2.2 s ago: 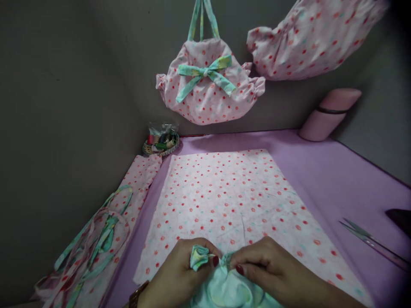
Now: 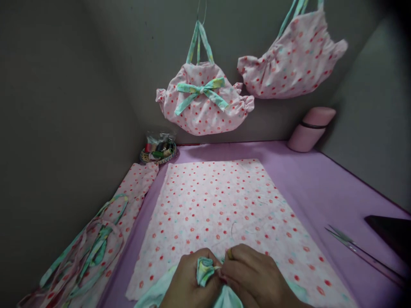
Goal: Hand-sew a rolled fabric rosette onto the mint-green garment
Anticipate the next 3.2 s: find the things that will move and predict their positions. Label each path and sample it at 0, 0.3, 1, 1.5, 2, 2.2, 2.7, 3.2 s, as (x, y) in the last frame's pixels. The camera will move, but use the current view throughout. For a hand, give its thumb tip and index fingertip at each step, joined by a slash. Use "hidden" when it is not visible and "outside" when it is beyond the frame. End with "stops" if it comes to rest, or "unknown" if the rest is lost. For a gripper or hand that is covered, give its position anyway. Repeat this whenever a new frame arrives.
mint-green garment: (228, 299) (239, 272) (247, 283) (236, 287) (247, 286) (237, 287) (237, 290) (246, 285)
rolled fabric rosette: (205, 270) (210, 282) (202, 269) (203, 271) stops
sewing needle with thread: hidden hidden hidden hidden (284, 202) (282, 204) (276, 209) (269, 215)
left hand: (224, 275)/(217, 278) (235, 292)/(224, 295) (228, 271)/(223, 278) (230, 273)/(224, 283) (227, 272)/(223, 281) (224, 270)/(222, 281) stops
right hand: (226, 270)/(221, 278) (236, 289)/(229, 307) unknown

